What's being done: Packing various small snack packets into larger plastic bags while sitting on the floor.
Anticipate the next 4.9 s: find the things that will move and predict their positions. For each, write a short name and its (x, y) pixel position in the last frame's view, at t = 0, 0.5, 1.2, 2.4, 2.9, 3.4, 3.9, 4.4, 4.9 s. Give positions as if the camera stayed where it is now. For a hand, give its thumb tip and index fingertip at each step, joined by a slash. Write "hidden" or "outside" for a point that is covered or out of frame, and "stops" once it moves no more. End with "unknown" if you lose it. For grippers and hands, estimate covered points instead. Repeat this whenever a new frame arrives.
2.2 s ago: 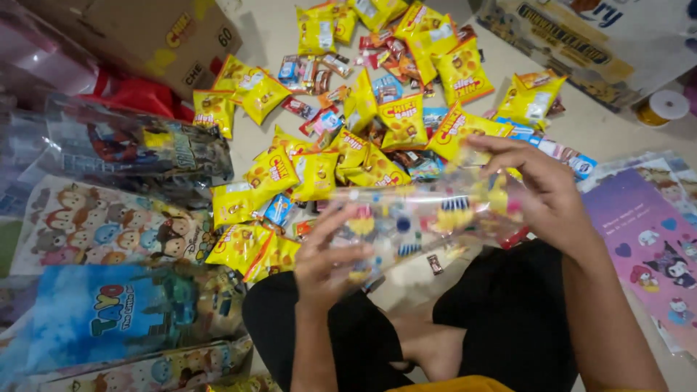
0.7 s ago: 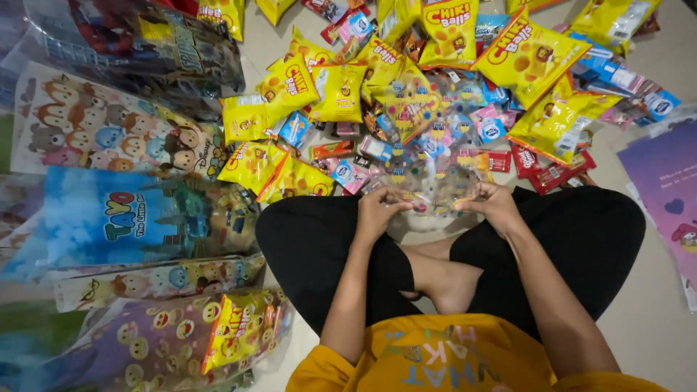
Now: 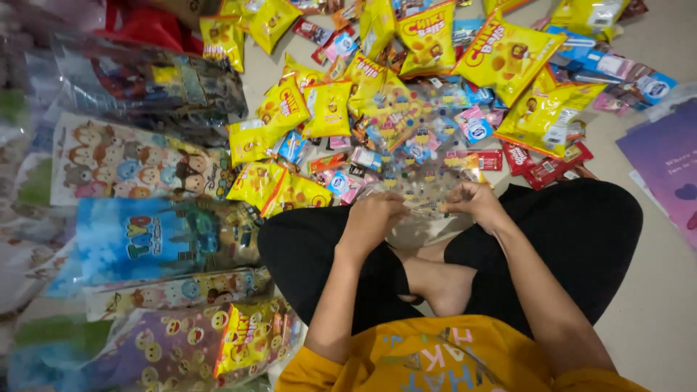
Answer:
clear printed plastic gift bag: (419, 161) (382, 142) (370, 148) (421, 145) (430, 149) stops
pink and blue milk carton: (425, 145) (425, 145) hidden (405, 186) (428, 198) stops
orange and green wafer packet: (328, 163) (328, 163) (328, 163) (328, 163) (328, 163) (328, 163) (332, 161) (322, 150) hidden
left hand: (402, 217)/(405, 215) (358, 216)/(364, 208) (332, 209)/(321, 186) (390, 206)/(401, 178) (400, 199)/(409, 173) (399, 195)/(403, 173) (337, 173)/(334, 159) (330, 161)/(330, 156) (423, 191)/(428, 174)
right hand: (438, 211)/(450, 203) (400, 198)/(405, 185) (427, 158)/(431, 128) (398, 210)/(406, 175) (447, 186)/(447, 186) (456, 188)/(460, 182) (452, 187)/(446, 174) (456, 188)/(448, 172) (456, 193)/(448, 171)

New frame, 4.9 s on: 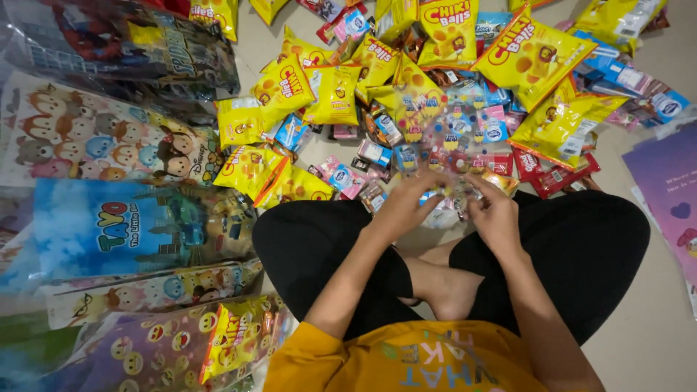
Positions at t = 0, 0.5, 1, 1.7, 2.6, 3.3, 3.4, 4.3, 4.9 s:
clear printed plastic gift bag: (446, 152) (444, 151) (449, 154) (453, 155) (441, 152) (447, 155) (448, 154) (465, 151) (456, 160)
small brown snack packet: (368, 120) (365, 119) (362, 118) (443, 179) hidden hidden hidden hidden hidden
small red snack packet: hidden hidden hidden hidden hidden hidden hidden (455, 184) (445, 202)
left hand: (443, 197)/(451, 179) (372, 142)/(383, 128) (368, 132)/(362, 116) (434, 197)/(432, 177) (322, 185)/(321, 161) (333, 190)/(335, 193) (333, 192)/(335, 193) (458, 189)/(453, 180) (384, 171)/(389, 166)
right hand: (471, 199)/(465, 176) (473, 204)/(466, 174) (477, 204)/(468, 173) stops

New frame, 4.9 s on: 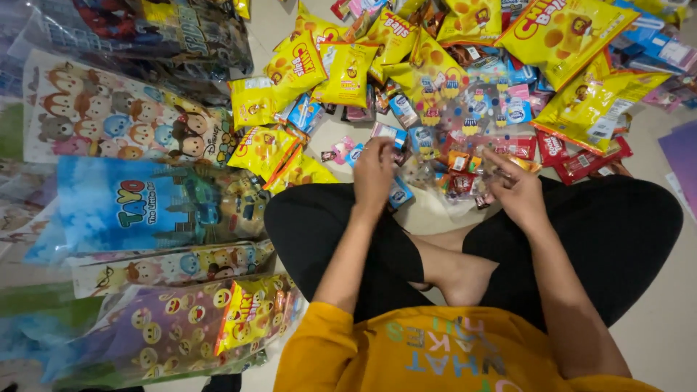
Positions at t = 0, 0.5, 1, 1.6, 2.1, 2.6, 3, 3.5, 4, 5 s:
clear printed plastic gift bag: (470, 142) (467, 141) (468, 140) (467, 138) (465, 137) (456, 139) (458, 135) (468, 138) (472, 130) (477, 139)
small pink snack packet: hidden hidden (391, 157) (474, 176) hidden hidden hidden hidden hidden hidden
yellow Chiki Balls snack bag: (301, 172) (301, 172) (301, 172) (301, 172) (301, 172) (301, 172) (305, 170) (396, 129) (472, 168) (473, 172)
left hand: (394, 153)/(399, 147) (397, 154)/(401, 153) (398, 153)/(393, 150) (465, 168)/(461, 160) (440, 161)/(437, 154) (347, 149)/(323, 129) (302, 181)/(292, 160) (385, 137)/(362, 111) (453, 177)/(461, 142) (427, 167)/(413, 146)
right hand: (494, 188)/(487, 152) (493, 191)/(484, 153) (493, 189)/(485, 153) (493, 186)/(487, 153) (489, 186)/(484, 150) (487, 189)/(481, 155) (496, 189)/(486, 156) (487, 181)/(486, 152) (486, 188)/(491, 156) (474, 185)/(489, 159)

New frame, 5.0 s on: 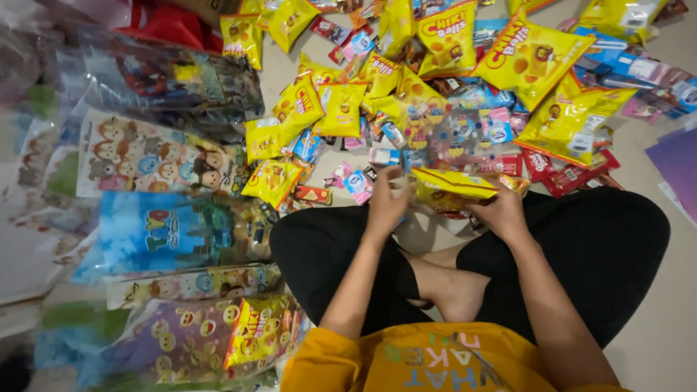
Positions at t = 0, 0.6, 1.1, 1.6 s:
clear printed plastic gift bag: (457, 158) (436, 159) (393, 140) (351, 134)
yellow Chiki Balls snack bag: (452, 188) (442, 190) (388, 152) (330, 152)
left hand: (412, 186)/(399, 168) (403, 190)/(403, 185) (328, 139)/(312, 124) (275, 114)/(257, 107)
right hand: (460, 201)/(473, 177) (469, 210)/(463, 165) (478, 139)/(446, 72) (437, 97)/(409, 19)

